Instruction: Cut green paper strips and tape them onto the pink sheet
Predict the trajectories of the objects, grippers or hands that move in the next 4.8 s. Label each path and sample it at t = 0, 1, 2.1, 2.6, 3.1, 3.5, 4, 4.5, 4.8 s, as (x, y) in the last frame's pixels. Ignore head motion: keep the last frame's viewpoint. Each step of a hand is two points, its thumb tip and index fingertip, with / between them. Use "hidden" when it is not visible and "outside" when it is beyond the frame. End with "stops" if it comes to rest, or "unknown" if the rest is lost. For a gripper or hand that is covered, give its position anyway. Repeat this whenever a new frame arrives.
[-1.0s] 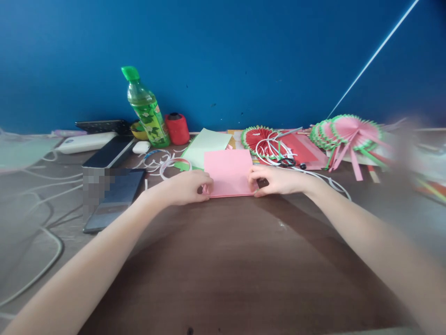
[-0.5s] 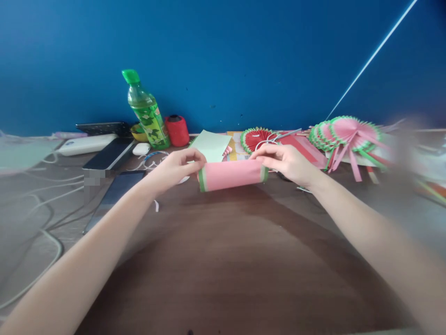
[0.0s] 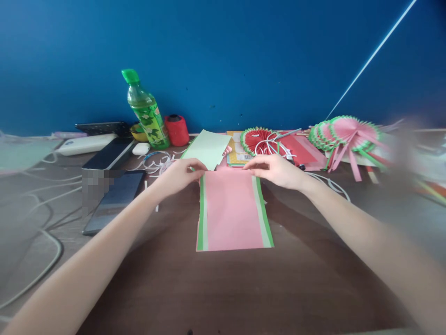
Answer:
pink paper sheet with green edge strips: (233, 209) (238, 223) (239, 225) (239, 225) (241, 228) (241, 227) (243, 229) (234, 215) (227, 178)
left hand: (205, 173)/(205, 175) (204, 188)/(210, 189) (209, 190)/(216, 192) (218, 192)/(221, 196) (213, 199)/(219, 197) (204, 197)/(215, 196) (209, 192)/(208, 196) (208, 183)/(209, 185) (203, 161)/(199, 169)
right hand: (249, 173)/(245, 173) (251, 184)/(247, 188) (254, 186)/(250, 191) (253, 184)/(246, 191) (254, 184)/(228, 192) (255, 185)/(233, 189) (249, 188)/(246, 189) (245, 181)/(242, 181) (258, 158)/(250, 160)

